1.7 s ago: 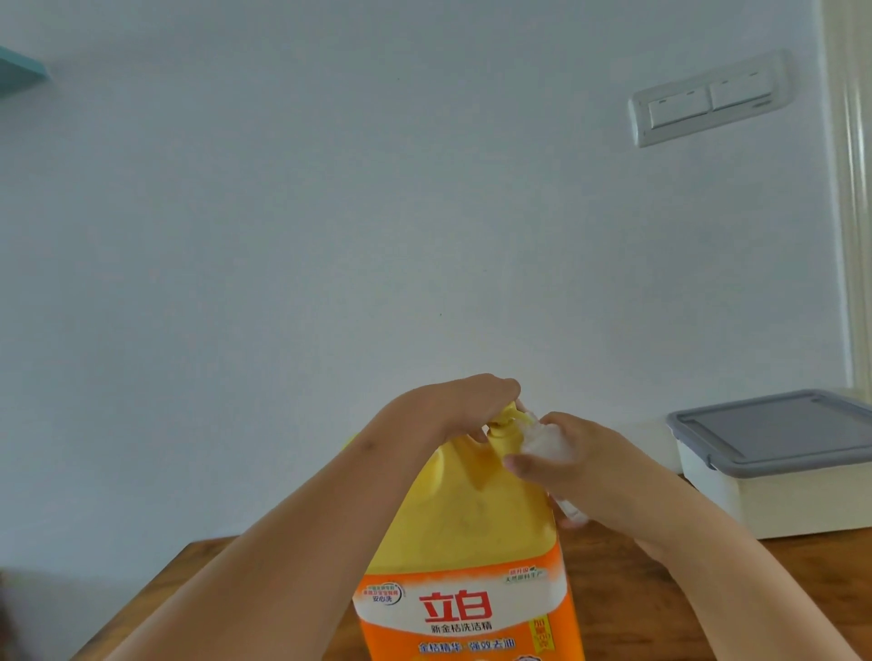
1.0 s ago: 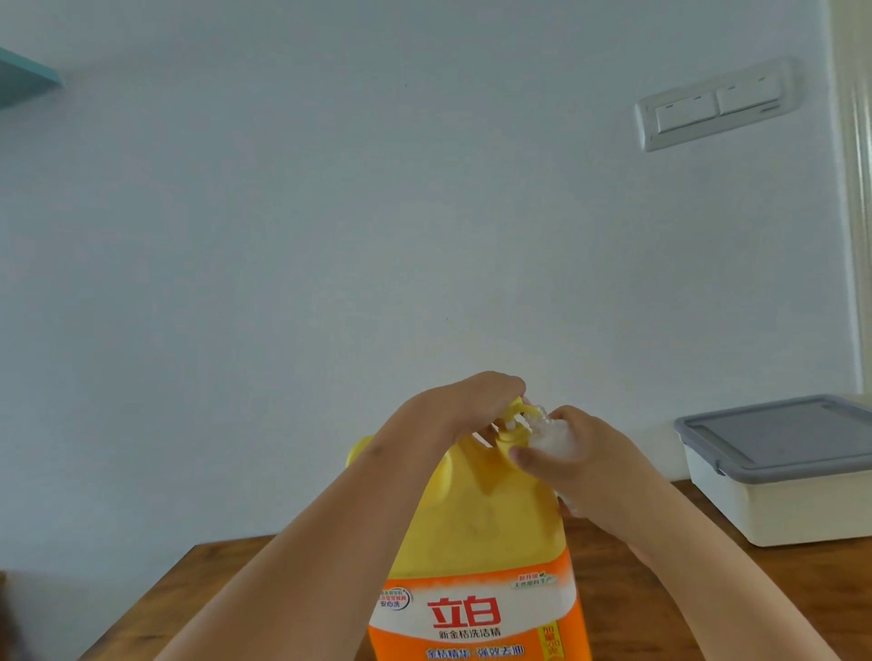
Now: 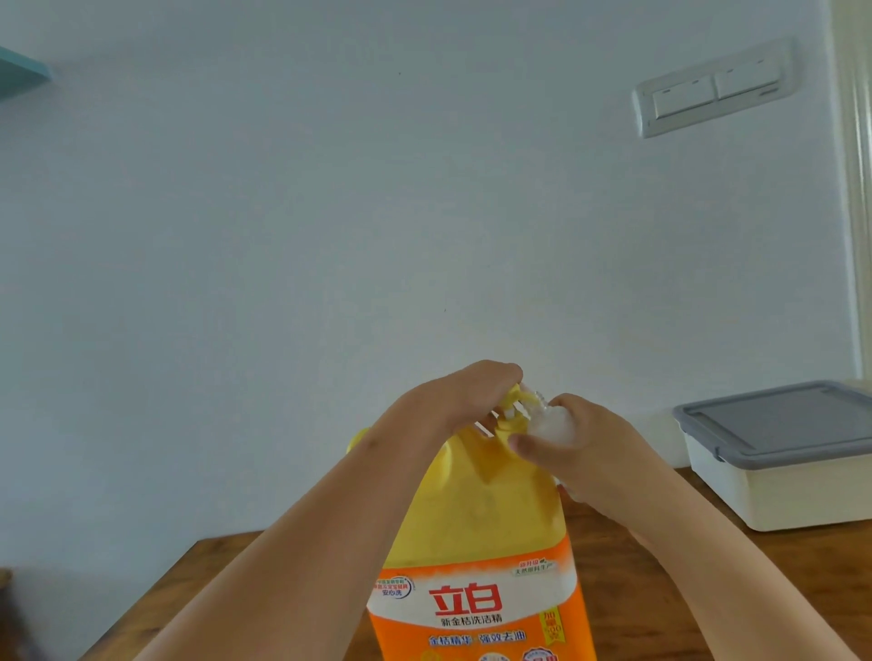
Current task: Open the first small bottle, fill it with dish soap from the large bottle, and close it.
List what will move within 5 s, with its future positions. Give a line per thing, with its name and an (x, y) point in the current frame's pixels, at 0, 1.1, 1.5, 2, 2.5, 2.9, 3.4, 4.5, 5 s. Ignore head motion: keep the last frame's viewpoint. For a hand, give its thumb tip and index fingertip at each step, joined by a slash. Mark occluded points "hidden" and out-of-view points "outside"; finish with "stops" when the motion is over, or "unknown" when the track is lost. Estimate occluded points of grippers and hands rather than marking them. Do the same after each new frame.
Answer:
short clear spray bottle: (557, 442) (557, 443) (563, 452) (560, 443) (562, 448) (558, 440) (561, 447) (605, 600) outside
left hand: (512, 378)/(523, 403) (515, 380)/(534, 401) (510, 387)/(515, 405) (513, 370)/(541, 400) (506, 405)/(517, 419) (508, 362)/(550, 399) (510, 381)/(519, 404) (353, 643)/(380, 619) outside
right hand: (507, 424)/(533, 422) (507, 425)/(533, 420) (505, 434)/(533, 426) (501, 426)/(535, 428) (507, 435)/(539, 434) (498, 427)/(527, 414) (506, 433)/(533, 428) (534, 566)/(538, 542) outside

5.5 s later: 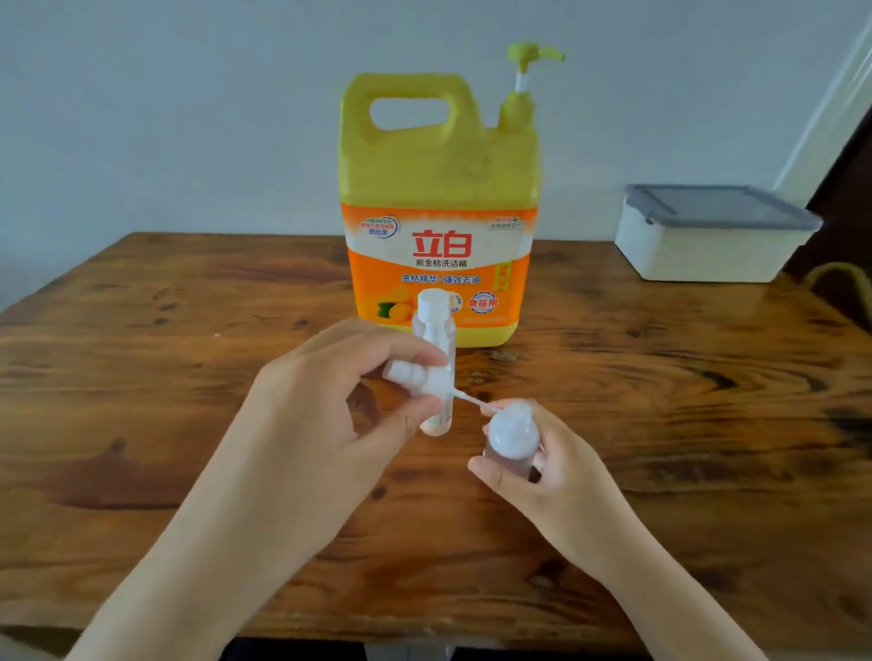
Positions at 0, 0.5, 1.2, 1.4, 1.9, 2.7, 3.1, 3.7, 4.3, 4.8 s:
short clear spray bottle: (512, 443) (509, 446) (516, 446) (515, 452) (512, 452) (505, 465) (491, 494) (472, 495) (449, 485) (452, 500)
white spray cap with tube: (424, 377) (499, 382) (521, 403) (519, 397) (517, 401) (512, 421) (500, 448) (453, 448) (406, 434) (445, 447)
left hand: (441, 413)/(452, 367) (499, 390)/(529, 369) (552, 422)/(536, 395) (565, 406)/(522, 392) (554, 417)/(531, 392) (523, 440)/(531, 395) (481, 457)/(468, 419) (502, 457)/(492, 435) (426, 433)/(443, 419) (474, 465)/(478, 443)
right hand: (470, 460)/(481, 412) (470, 459)/(484, 419) (462, 464)/(478, 413) (465, 464)/(484, 435) (465, 459)/(481, 408) (456, 482)/(472, 423) (446, 513)/(454, 460) (444, 529)/(461, 460) (459, 490)/(429, 447) (428, 535)/(432, 442)

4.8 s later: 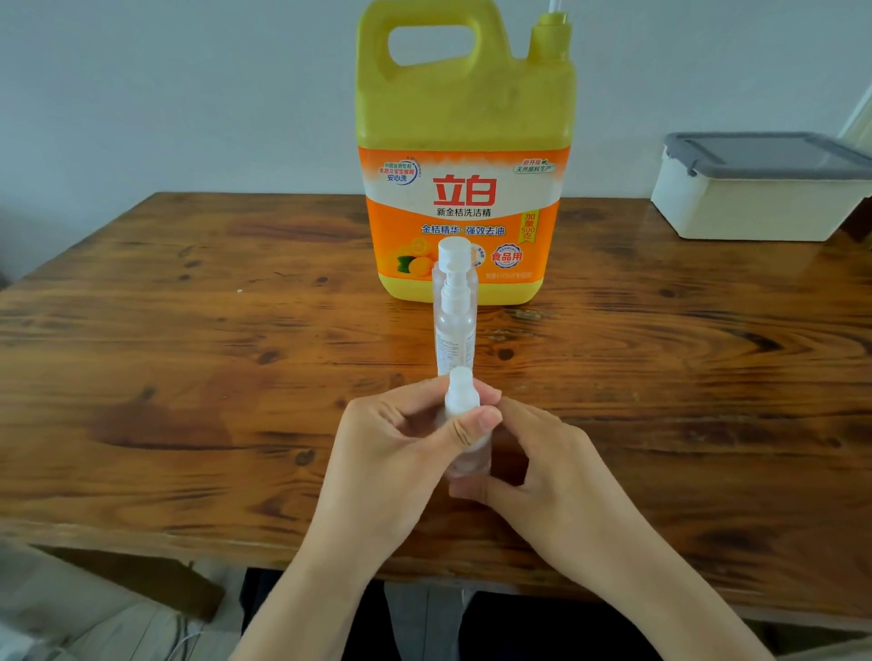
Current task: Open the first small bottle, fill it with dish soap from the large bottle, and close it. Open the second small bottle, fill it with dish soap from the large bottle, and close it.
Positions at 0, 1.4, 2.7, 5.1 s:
short clear spray bottle: (469, 450) (387, 315) stops
white spray cap with tube: (462, 391) (380, 266) stops
slim clear spray bottle with blue lettering: (455, 343) (455, 343) (493, 377) (540, 360)
white spray cap with tube: (455, 290) (455, 290) (472, 301) (296, 299)
left hand: (492, 412)/(497, 391) (319, 236)/(341, 242) (493, 340)/(498, 314) (295, 230)/(326, 270)
right hand: (444, 482)/(450, 392) (481, 422)/(482, 451) (478, 418)/(523, 332) (629, 419)/(623, 394)

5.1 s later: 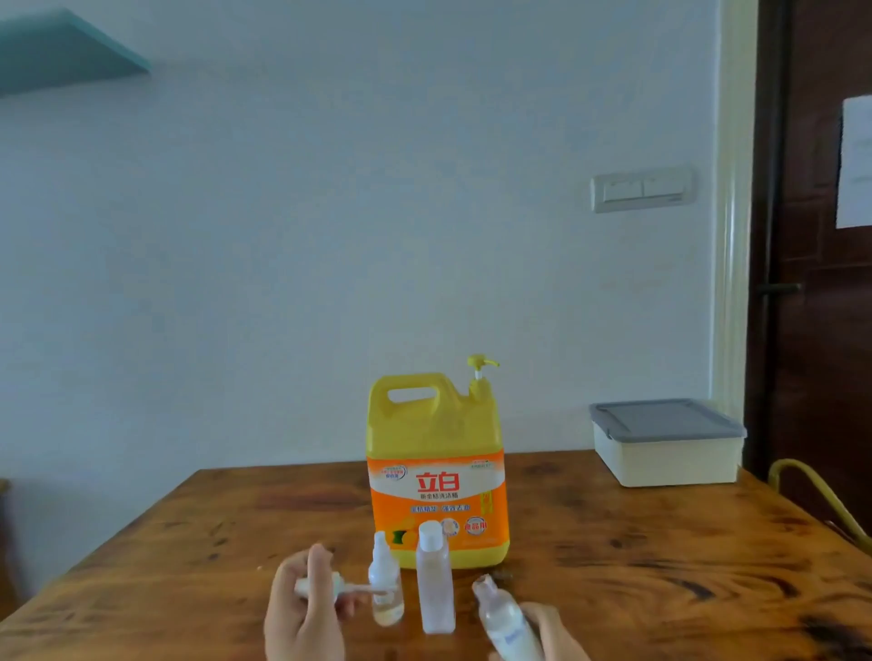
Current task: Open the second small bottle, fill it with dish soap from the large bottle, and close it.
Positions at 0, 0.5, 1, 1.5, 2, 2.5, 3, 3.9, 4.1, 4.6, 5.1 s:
slim clear spray bottle with blue lettering: (507, 624) (518, 391) (515, 385) (519, 381) (511, 380) (509, 378) (515, 387) (514, 386) (513, 373) (511, 382) (514, 386)
white spray cap with tube: (322, 587) (433, 445) (493, 366) (492, 357) (491, 368) hidden hidden hidden hidden hidden hidden
left hand: (327, 538)/(343, 562) (487, 293)/(490, 314) (517, 346)/(515, 378) (513, 335)/(512, 364) (507, 357)/(501, 376) (520, 348)/(506, 369) (505, 376)/(502, 379) (530, 349)/(521, 378) (519, 324)/(515, 354) (494, 371)/(488, 380) (498, 379)/(499, 384)
right hand: outside/(573, 655) (498, 387)/(507, 394) (493, 384)/(496, 388) (503, 381)/(505, 386) (489, 375)/(491, 377) (481, 372)/(489, 373) (491, 386)/(503, 375) (485, 389)/(499, 377) (484, 377)/(497, 365) (484, 381)/(497, 373) (487, 388)/(498, 376)

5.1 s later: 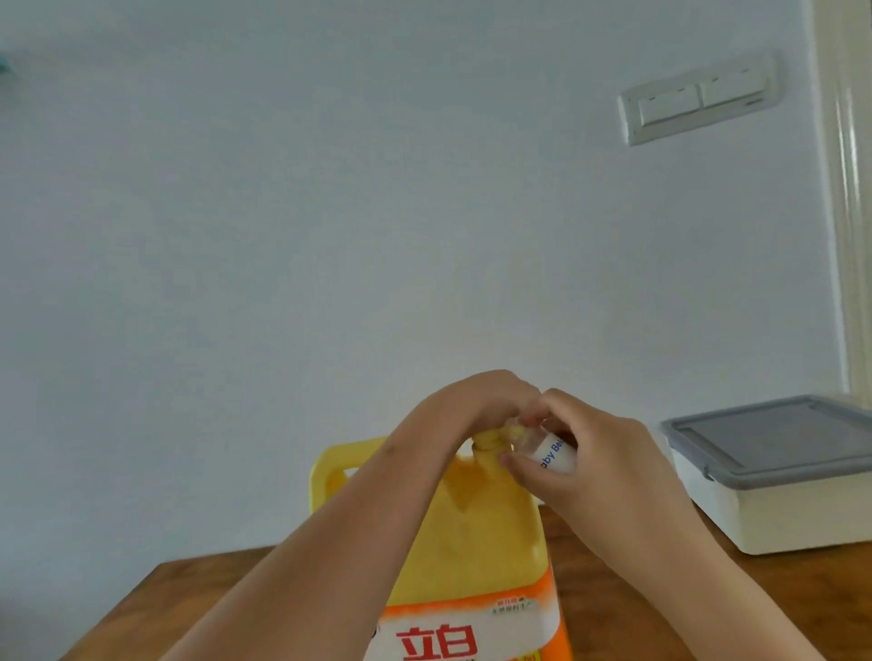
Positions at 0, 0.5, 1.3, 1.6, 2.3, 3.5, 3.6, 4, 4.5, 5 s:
slim clear spray bottle with blue lettering: (550, 452) (548, 449) (551, 451) (546, 440) (547, 455) (556, 444) (557, 447) (548, 430) (554, 446) (554, 449)
left hand: (521, 419)/(524, 428) (518, 413)/(523, 420) (514, 419)/(523, 425) (529, 403)/(522, 409) (543, 391)/(524, 412) (549, 417)/(541, 431) (548, 419)/(541, 431) (564, 380)/(543, 413) (542, 423)/(538, 422) (525, 423)/(530, 433)
right hand: (500, 458)/(518, 430) (495, 451)/(513, 420) (497, 454)/(516, 426) (493, 435)/(513, 414) (511, 463)/(505, 437) (507, 457)/(527, 414) (506, 460)/(526, 416) (494, 437)/(515, 394) (502, 460)/(522, 420) (500, 461)/(524, 420)

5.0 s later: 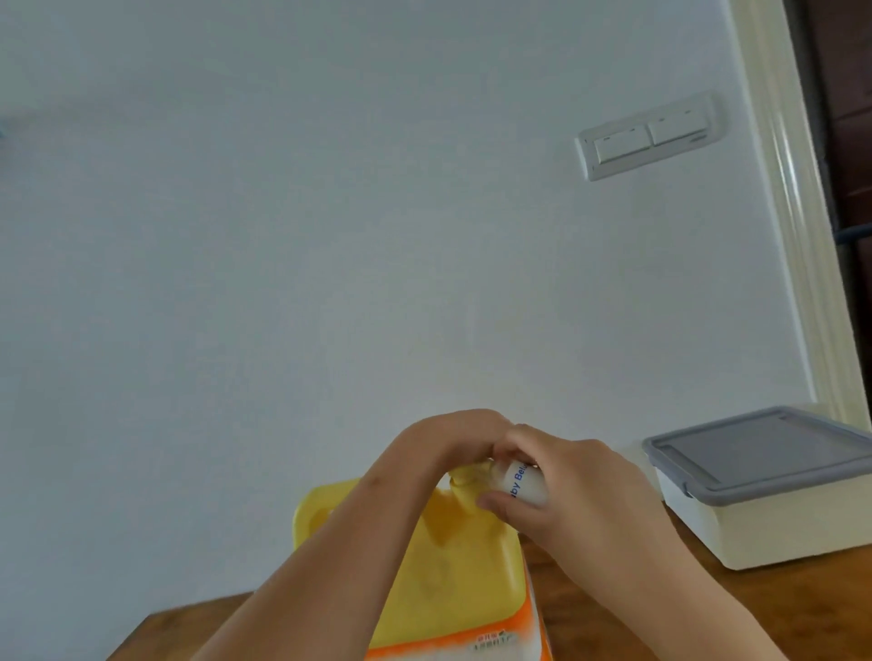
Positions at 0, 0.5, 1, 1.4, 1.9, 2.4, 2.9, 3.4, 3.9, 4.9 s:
left hand: (504, 453)/(509, 463) (508, 439)/(508, 449) (512, 430)/(506, 442) (524, 436)/(514, 454) (521, 432)/(517, 456) (511, 445)/(508, 461) (501, 450)/(501, 458) (500, 449)/(502, 457) (504, 449)/(505, 459) (281, 356)/(303, 354)
right hand: (473, 497)/(496, 455) (467, 484)/(484, 439) (468, 476)/(481, 447) (462, 485)/(478, 449) (461, 485)/(479, 459) (461, 491)/(481, 468) (465, 494)/(485, 471) (463, 487)/(483, 462) (463, 488)/(488, 468) (465, 477)/(478, 440)

